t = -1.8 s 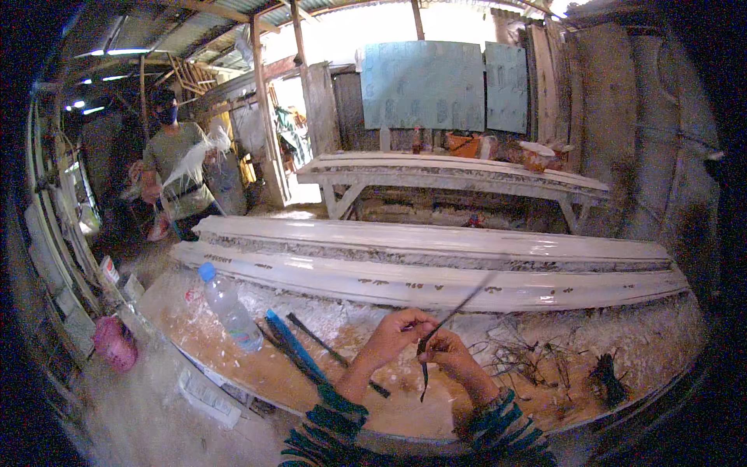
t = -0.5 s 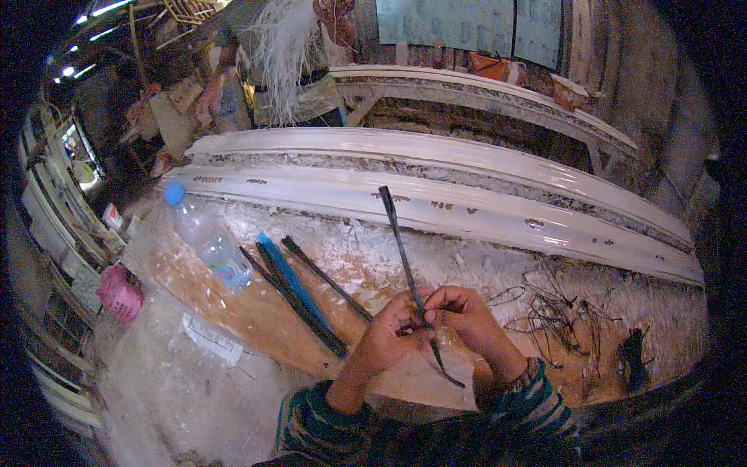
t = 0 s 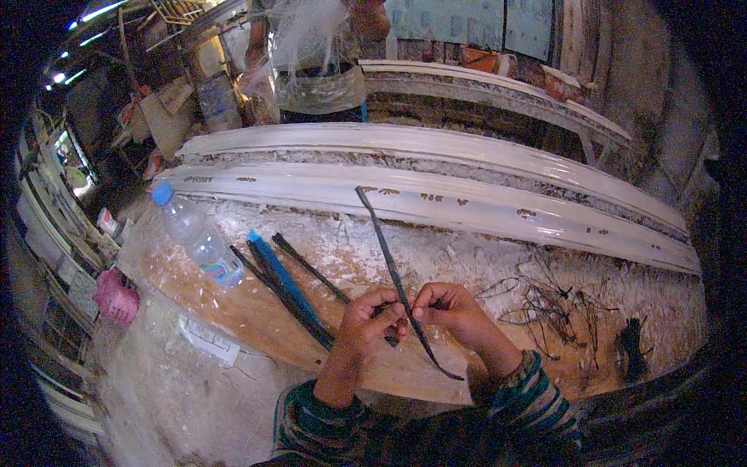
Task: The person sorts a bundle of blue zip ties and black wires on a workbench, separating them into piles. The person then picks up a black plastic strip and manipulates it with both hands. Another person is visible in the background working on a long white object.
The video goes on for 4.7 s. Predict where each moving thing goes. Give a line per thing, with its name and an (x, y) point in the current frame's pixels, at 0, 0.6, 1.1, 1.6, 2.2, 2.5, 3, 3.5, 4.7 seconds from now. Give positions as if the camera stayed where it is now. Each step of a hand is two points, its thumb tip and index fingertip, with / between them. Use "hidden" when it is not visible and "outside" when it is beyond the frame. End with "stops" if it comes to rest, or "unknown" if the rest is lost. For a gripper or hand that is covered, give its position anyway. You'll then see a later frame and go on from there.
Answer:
black plastic strip: (404, 301) (397, 299) (401, 299) (397, 290) (400, 291) (400, 290) (403, 285) (405, 284) (402, 295)
left hand: (399, 305)/(403, 303) (404, 302)/(404, 298) (400, 303)/(403, 302) (401, 299)/(398, 298) (398, 299)/(400, 290) (398, 299)/(400, 290) (408, 309)/(401, 280) (404, 303)/(400, 289) (397, 298)/(397, 290)
right hand: (415, 317)/(419, 316) (413, 308)/(415, 312) (421, 301)/(421, 303) (413, 308)/(417, 298) (412, 309)/(413, 304) (415, 306)/(415, 306) (415, 300)/(420, 303) (416, 295)/(419, 296) (422, 303)/(424, 304)

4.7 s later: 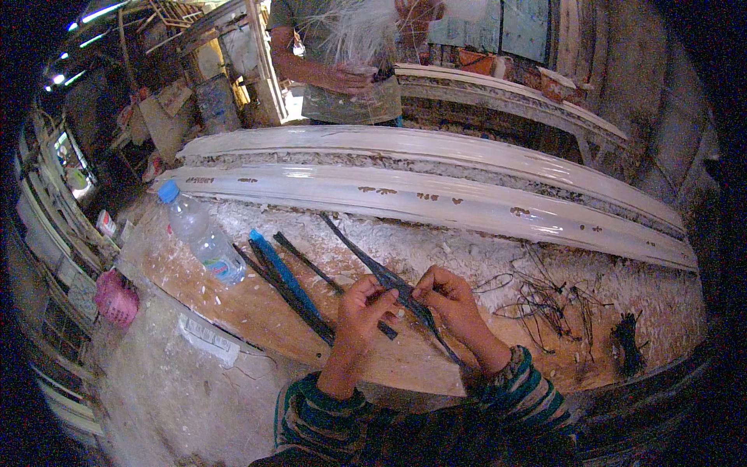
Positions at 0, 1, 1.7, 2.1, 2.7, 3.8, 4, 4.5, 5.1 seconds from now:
black plastic strip: (399, 290) (395, 285) (401, 279) (402, 279) (395, 276) stops
left hand: (395, 293)/(395, 286) (399, 298)/(392, 269) (399, 295)/(392, 272) (399, 293)/(393, 273) (390, 287)/(382, 269) (399, 295)/(387, 270) (397, 294)/(387, 273) (391, 289)/(382, 278) (401, 294)/(389, 275)
right hand: (419, 297)/(421, 299) (408, 296)/(410, 293) (418, 284)/(419, 278) (419, 284)/(421, 279) (411, 302)/(410, 280) (419, 288)/(420, 271) stops

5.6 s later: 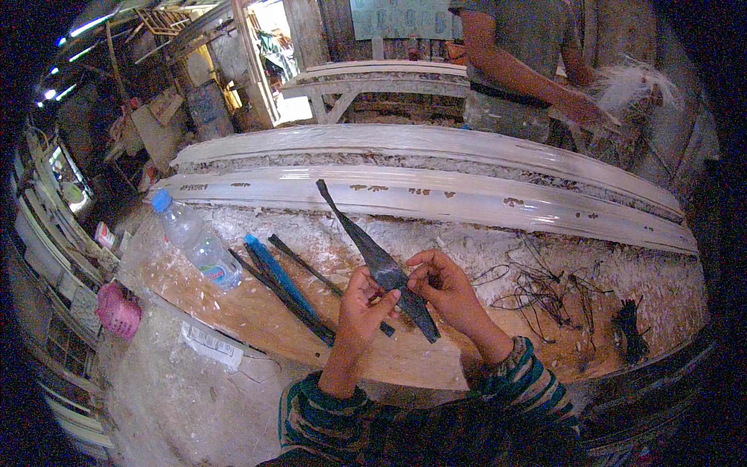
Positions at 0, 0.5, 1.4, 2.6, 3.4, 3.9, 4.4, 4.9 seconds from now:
black plastic strip: (389, 274) (390, 275) (389, 281) (392, 284) (309, 293) (185, 333) (320, 276) (396, 277)
thin black plastic strand: hidden hidden hidden hidden (406, 287) (418, 278) (414, 283) (410, 282)
left hand: (397, 291)/(386, 275) (401, 294)/(394, 279) (402, 297)/(401, 293) (403, 301)/(404, 294) (303, 296)/(310, 271) (175, 341)/(167, 304) (339, 298)/(334, 295) (409, 293)/(401, 276)
right hand: (411, 283)/(411, 264) (410, 289)/(410, 267) (411, 298)/(415, 285) (413, 303)/(414, 283) (424, 300)/(426, 291) (431, 291)/(438, 280) (428, 292)/(437, 283) (412, 294)/(409, 291)

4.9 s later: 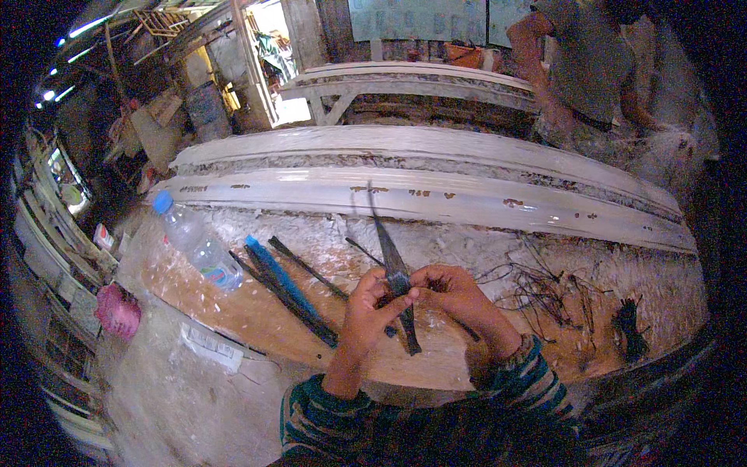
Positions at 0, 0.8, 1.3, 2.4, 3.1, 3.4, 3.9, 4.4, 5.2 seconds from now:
black plastic strip: (397, 278) (402, 279) (403, 283) (197, 316) (385, 271) (405, 278) (412, 272) (410, 275) (407, 281)
left hand: (410, 294)/(402, 277) (407, 295)/(403, 292) (409, 298)/(410, 289) (178, 317)/(186, 303) (397, 293)/(379, 269) (412, 299)/(400, 277) (406, 295)/(403, 289) (407, 296)/(401, 290) (407, 302)/(403, 296)
right hand: (413, 295)/(410, 292) (417, 296)/(424, 293) (416, 297)/(426, 291) (428, 305)/(437, 298) (419, 284)/(417, 288) (411, 298)/(412, 297) (419, 292)/(423, 294) (418, 295)/(423, 294) (416, 304)/(428, 301)

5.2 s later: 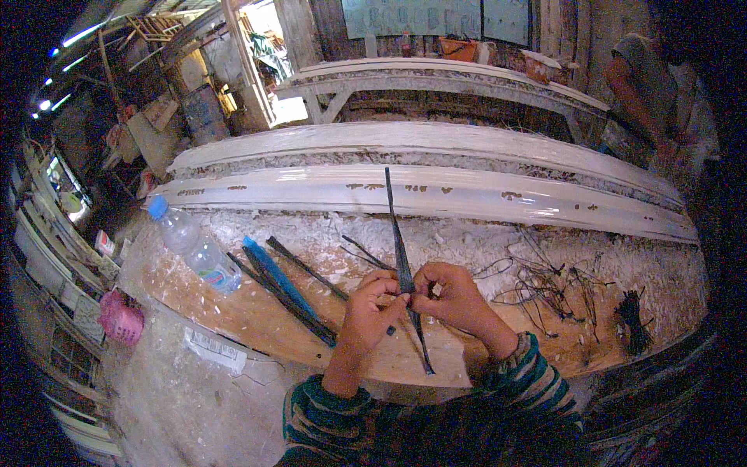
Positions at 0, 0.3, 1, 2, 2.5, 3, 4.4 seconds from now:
black plastic strip: (405, 278) (409, 281) (277, 307) (371, 283) (371, 282) (320, 277) (347, 273)
left hand: (406, 299)/(401, 293) (408, 301)/(405, 295) (244, 303)/(251, 277) (365, 290)/(365, 284) (363, 287)/(362, 282) (302, 274)/(298, 267) (317, 287)/(317, 278)
right hand: (415, 301)/(427, 297) (416, 299)/(428, 293) (426, 302)/(430, 295) (452, 235)/(421, 251) (461, 235)/(439, 239) (427, 278)/(423, 275) (483, 233)/(474, 232)

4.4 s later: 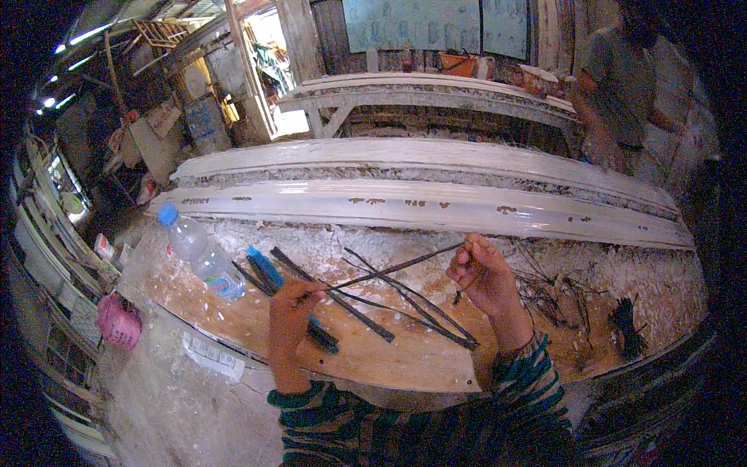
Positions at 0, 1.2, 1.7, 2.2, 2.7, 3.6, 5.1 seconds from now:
black plastic strip: (350, 283) (402, 288) (408, 286) (408, 288) (402, 290) (403, 291) (388, 284)
left hand: (320, 295)/(320, 287) (399, 293)/(398, 291) (401, 295)/(400, 289) (400, 294)/(400, 287) (396, 291)/(398, 286) (403, 298)/(404, 294) (384, 287)/(390, 286)
right hand: (478, 244)/(470, 244) (413, 294)/(414, 295) (413, 297)/(411, 294) (413, 301)/(415, 297) (411, 298)/(412, 295) (408, 307)/(413, 292) (407, 308)/(398, 298)

